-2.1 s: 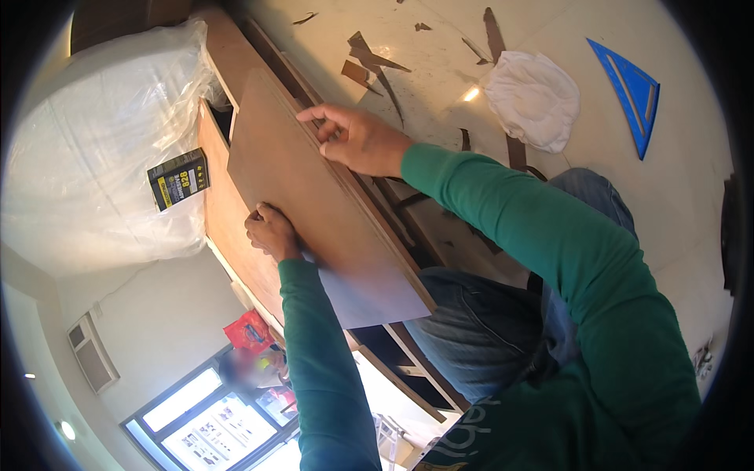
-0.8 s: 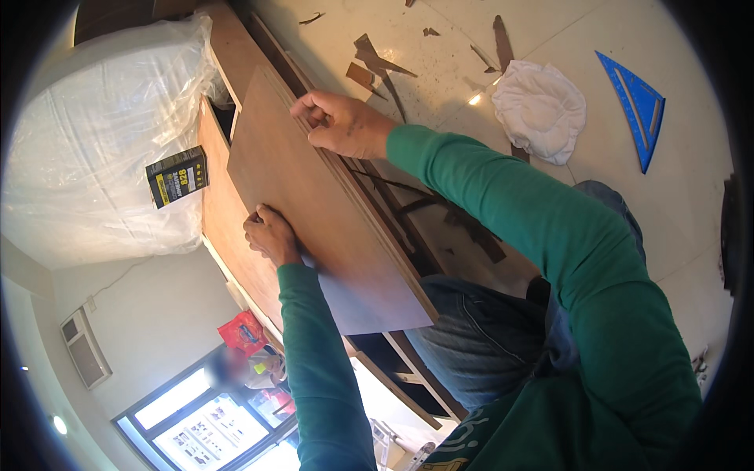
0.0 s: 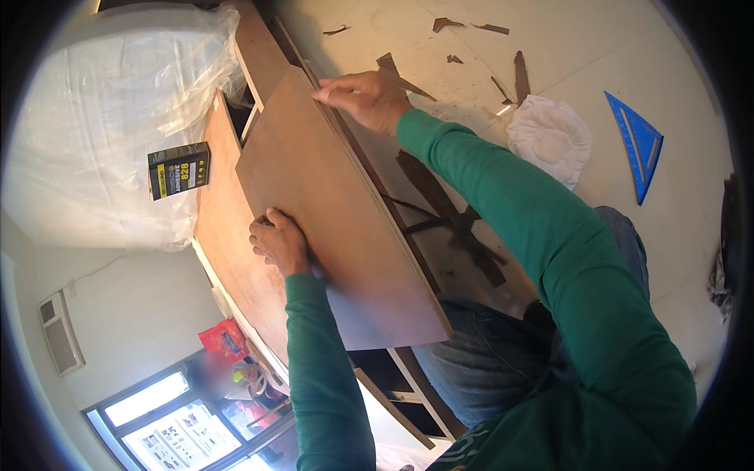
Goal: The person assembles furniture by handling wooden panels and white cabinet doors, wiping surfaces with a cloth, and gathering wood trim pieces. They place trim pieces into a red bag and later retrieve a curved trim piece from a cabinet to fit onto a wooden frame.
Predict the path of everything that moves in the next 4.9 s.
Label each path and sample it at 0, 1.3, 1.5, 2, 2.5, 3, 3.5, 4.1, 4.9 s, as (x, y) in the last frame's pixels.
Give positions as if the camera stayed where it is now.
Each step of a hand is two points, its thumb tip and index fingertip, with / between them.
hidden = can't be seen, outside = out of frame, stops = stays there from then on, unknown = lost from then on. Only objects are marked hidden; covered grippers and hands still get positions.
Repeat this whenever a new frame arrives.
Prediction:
brown and white cabinet door with hinges: (332, 224) (339, 255) (325, 247) (333, 262) (328, 251) (311, 272) (315, 269) (331, 243) (338, 230)
left hand: (272, 211)/(263, 221) (362, 232)/(321, 227) (413, 314)/(390, 287) (395, 336)/(391, 333) (421, 321)/(400, 315) (424, 308)/(404, 306) stops
right hand: (323, 101)/(324, 86) (435, 272)/(433, 261) (432, 265)/(429, 254) (395, 252)/(389, 241) (377, 236)/(369, 223) (343, 266)/(333, 245) (347, 265)/(334, 238) (387, 241)/(375, 214) (394, 210)/(387, 210)

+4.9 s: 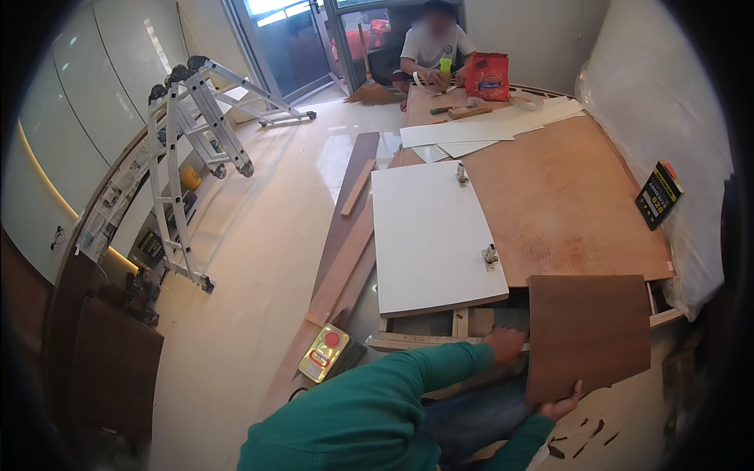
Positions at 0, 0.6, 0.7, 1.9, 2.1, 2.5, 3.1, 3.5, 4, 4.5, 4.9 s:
brown and white cabinet door with hinges: (588, 334) (588, 338) (589, 338) (585, 339) (586, 337) (584, 338) (585, 337) (587, 336) (590, 338) (621, 299) (610, 255)
left hand: (512, 355)/(518, 337) (511, 358)/(520, 337) (511, 358)/(520, 337) (451, 335)/(448, 319) (361, 331)/(374, 330) (347, 360)/(350, 335) (334, 395)/(339, 376) (424, 373)/(436, 357) (481, 355)/(495, 330) stops
right hand: (582, 382)/(577, 368) (585, 383)/(579, 369) (585, 383)/(578, 369) (577, 384)/(572, 374) (575, 385)/(571, 376) (576, 384)/(571, 379) (576, 385)/(572, 377) (582, 386)/(577, 373) (588, 382)/(591, 366) (648, 289)/(641, 280) (633, 210)/(627, 221)

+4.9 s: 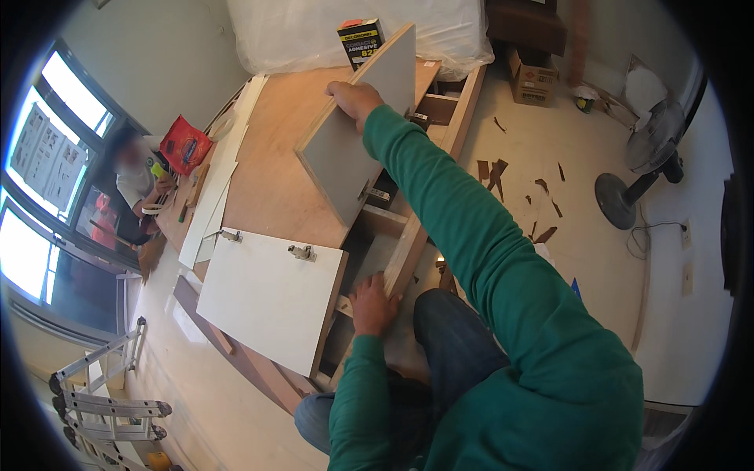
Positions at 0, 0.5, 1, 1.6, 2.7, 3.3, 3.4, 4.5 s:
brown and white cabinet door with hinges: (359, 132) (353, 138) (406, 150) (391, 118) (351, 95) (305, 111) (298, 112) (304, 157)
right hand: (330, 90)/(342, 99) (326, 88)/(343, 94) (411, 107)/(409, 110) (433, 90)/(426, 83) (337, 61)/(336, 59) (297, 94)/(297, 85) (296, 100)/(294, 90) (319, 192)/(307, 173)

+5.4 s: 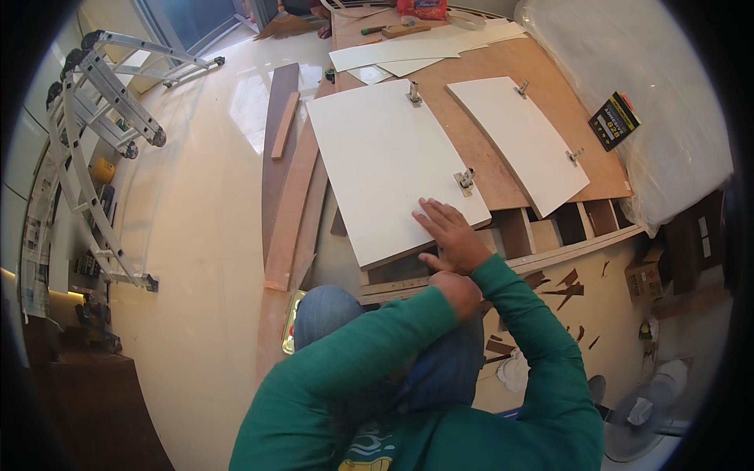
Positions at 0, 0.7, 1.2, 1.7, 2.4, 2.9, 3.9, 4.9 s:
brown and white cabinet door with hinges: (394, 167) (400, 161) (395, 110) (437, 26) (484, 58) (429, 83) (344, 63) (393, 63)
white cloth: (512, 371) (512, 371) (512, 371) (512, 371) (512, 371) (512, 371) (512, 371) (665, 199)
left hand: (458, 307)/(452, 291) (270, 160)/(270, 159) (264, 162)/(288, 147) (434, 135)/(439, 144) (383, 100)/(326, 87) (322, 105)/(327, 103) outside outside
right hand: (427, 244)/(416, 213) (422, 233)/(400, 207) (448, 154)/(444, 127) outside outside outside (523, 327)/(530, 343) (618, 191)/(654, 190)

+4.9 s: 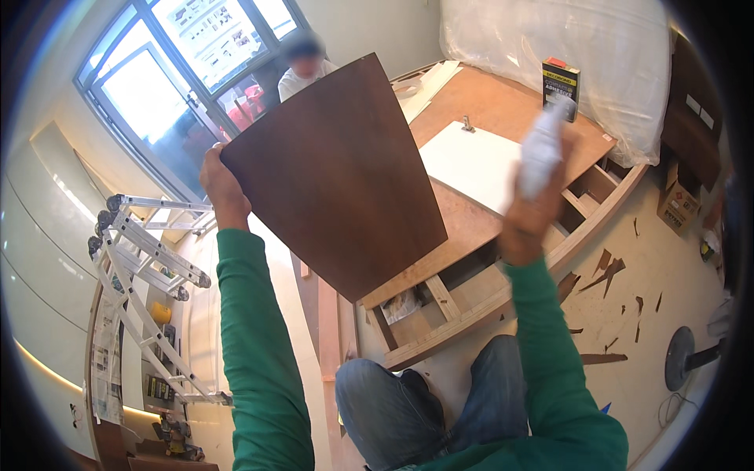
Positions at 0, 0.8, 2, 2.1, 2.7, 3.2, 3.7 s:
brown and white cabinet door with hinges: (339, 177) (335, 175) (329, 191) (327, 190) (327, 182) stops
white cloth: (543, 146) (398, 193) (282, 189) (283, 210) (399, 231) (344, 287) (322, 244)
left hand: (215, 146)/(232, 142) (212, 149)/(229, 148) (207, 161)/(227, 155) (201, 162)/(217, 154) (206, 154)/(226, 146) (207, 154)/(231, 143) (192, 172)/(199, 158)
right hand: (522, 172)/(555, 140) (363, 214)/(373, 180) (267, 240)/(242, 193) (276, 263)/(247, 226) (383, 261)/(383, 224) (318, 296)/(349, 273) (305, 276)/(287, 260)

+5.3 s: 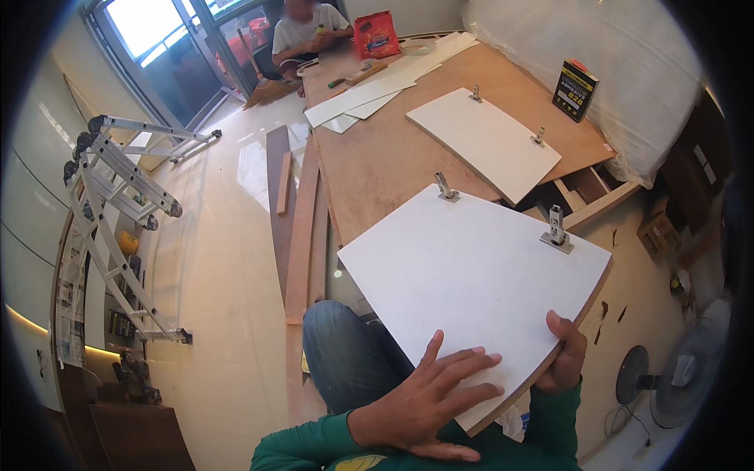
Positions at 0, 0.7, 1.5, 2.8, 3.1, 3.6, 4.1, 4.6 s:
brown and white cabinet door with hinges: (471, 288) (450, 272) (385, 181) (390, 193) (393, 197) (382, 195) (375, 189) (392, 197)
left hand: (478, 455)/(498, 386) (405, 305)/(413, 298) (344, 189)/(351, 198) (356, 215)/(347, 215) (352, 215)/(344, 225) (349, 217)/(338, 224) (338, 217)/(330, 212) (365, 227)/(330, 212)
right hand: (557, 317)/(539, 290) (528, 346)/(514, 302) (438, 209)/(431, 195) (429, 239)/(424, 246) (420, 266)/(440, 260) (330, 388)/(331, 368) (504, 382)/(509, 386) (480, 348)/(488, 360)

